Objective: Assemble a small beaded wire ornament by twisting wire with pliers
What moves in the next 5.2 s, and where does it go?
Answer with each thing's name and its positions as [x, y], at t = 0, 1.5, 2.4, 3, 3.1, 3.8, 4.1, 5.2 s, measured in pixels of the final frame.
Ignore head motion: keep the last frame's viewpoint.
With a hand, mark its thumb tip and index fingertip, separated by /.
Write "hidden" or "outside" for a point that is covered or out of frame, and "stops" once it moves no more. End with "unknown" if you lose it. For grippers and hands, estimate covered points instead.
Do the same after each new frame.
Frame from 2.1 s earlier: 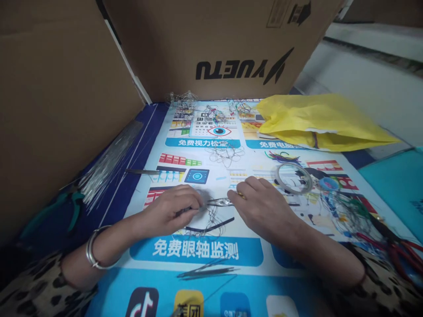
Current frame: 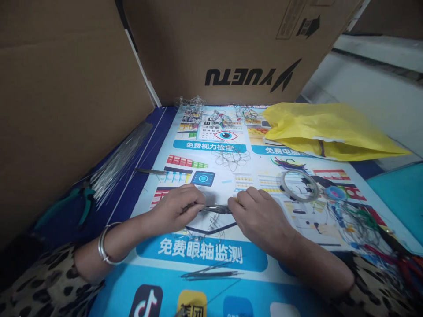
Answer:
beaded silver wire ornament: [211, 224] [212, 220] [211, 220] [211, 225] [211, 226] [206, 235] [207, 236] [206, 218]
left hand: [201, 204]/[204, 210] [200, 204]/[202, 207] [198, 204]/[200, 208] [200, 205]/[202, 210] [200, 206]/[202, 210] [202, 211]/[205, 215] [204, 212]/[206, 217] [197, 197]/[198, 204]

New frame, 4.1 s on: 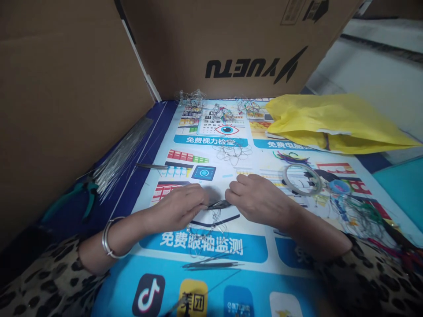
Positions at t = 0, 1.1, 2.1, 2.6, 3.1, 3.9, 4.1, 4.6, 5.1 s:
yellow-handled pliers: [225, 203] [227, 199] [256, 193] [263, 192] stops
beaded silver wire ornament: [208, 229] [207, 211] [208, 207] [208, 208] [203, 208] stops
left hand: [204, 205]/[206, 211] [198, 191]/[199, 198] [196, 193]/[201, 195] [196, 193]/[200, 197] [196, 193]/[198, 198] [194, 195]/[197, 201] [194, 195]/[196, 202] [196, 197]/[198, 204] [200, 201]/[201, 207]
right hand: [233, 198]/[234, 201] [241, 198]/[238, 203] [253, 199]/[254, 189] [233, 211]/[229, 211] [223, 204]/[227, 210] [223, 203]/[223, 208] [225, 204]/[223, 205] [219, 205]/[219, 203] [221, 203]/[218, 197]

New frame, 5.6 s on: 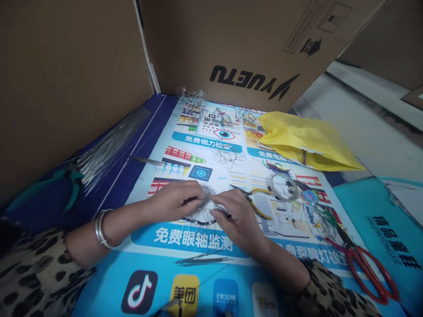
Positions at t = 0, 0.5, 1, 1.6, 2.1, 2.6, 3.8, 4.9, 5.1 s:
bunch of colored wires: [277, 167] [277, 167] [277, 167] [277, 167] [277, 167] hidden [290, 159] [258, 241] [258, 241]
left hand: [201, 200]/[200, 207] [200, 202]/[201, 205] [195, 190]/[199, 192] [189, 172]/[186, 175] [192, 178]/[189, 177] [192, 178]/[187, 178] [197, 178]/[190, 177] [187, 178]/[186, 179] [192, 185]/[191, 186]
right hand: [213, 210]/[208, 199] [220, 207]/[216, 197] [232, 203]/[224, 199] [217, 221]/[210, 216] [290, 168]/[289, 164] unknown

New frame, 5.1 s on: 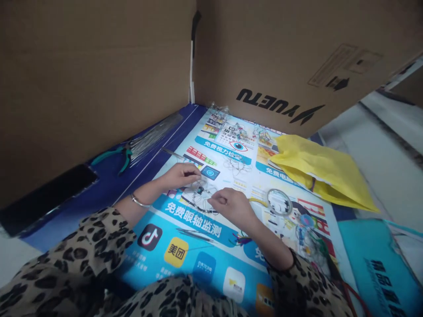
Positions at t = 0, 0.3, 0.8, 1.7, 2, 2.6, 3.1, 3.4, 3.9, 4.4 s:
beaded silver wire ornament: [202, 194] [201, 194] [210, 191] [214, 188] stops
left hand: [200, 178]/[199, 179] [199, 177]/[198, 179] [199, 174]/[198, 176] [225, 149]/[223, 151] [231, 150]/[230, 153] [233, 155]/[234, 157] stops
right hand: [210, 200]/[213, 204] [209, 201]/[209, 205] [221, 188]/[218, 190] [230, 188]/[226, 190] [228, 188]/[224, 190] [226, 187]/[222, 189] [223, 188]/[221, 187] [223, 188]/[221, 187] [247, 180]/[243, 183] [251, 166]/[246, 161]

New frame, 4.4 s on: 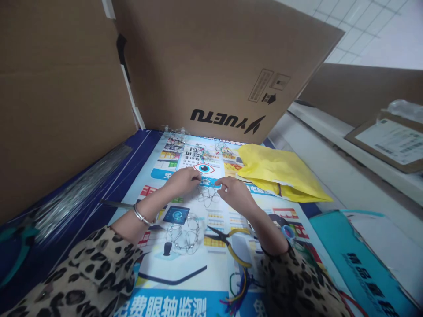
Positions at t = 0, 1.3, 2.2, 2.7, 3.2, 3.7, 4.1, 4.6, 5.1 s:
silver wire flower frame: [210, 194] [210, 197] [209, 198] [209, 197] [210, 197] [210, 192] [210, 189] [211, 185] [212, 183]
left hand: [197, 181]/[200, 184] [202, 188]/[204, 190] [202, 189]/[203, 190] [202, 189]/[205, 187] [203, 187]/[207, 185] [203, 186]/[208, 182] [204, 182]/[207, 179] [205, 180]/[208, 178] [208, 180]/[209, 173]
right hand: [221, 191]/[215, 185] [215, 189]/[213, 189] [215, 190]/[213, 190] [215, 190]/[213, 190] [216, 190]/[213, 190] [215, 190]/[213, 190] [215, 186]/[214, 185] [216, 184]/[216, 183] [218, 183]/[217, 183]

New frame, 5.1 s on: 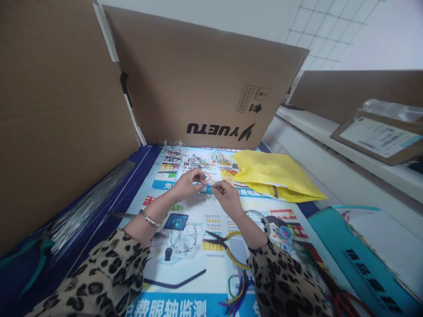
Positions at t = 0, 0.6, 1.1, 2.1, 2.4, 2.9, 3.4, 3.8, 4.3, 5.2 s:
left hand: [204, 187]/[204, 180] [205, 187]/[207, 177] [203, 183]/[205, 174] [203, 180]/[203, 174] [206, 180]/[205, 177] [204, 184]/[210, 181] [204, 188]/[213, 182] [203, 189]/[215, 182] [204, 188]/[214, 182] [206, 188]/[213, 179]
right hand: [213, 189]/[212, 189] [215, 186]/[215, 187] [217, 186]/[218, 185] [218, 187]/[220, 185] [219, 187]/[221, 186] [219, 188]/[220, 186] [218, 189]/[217, 189] stops

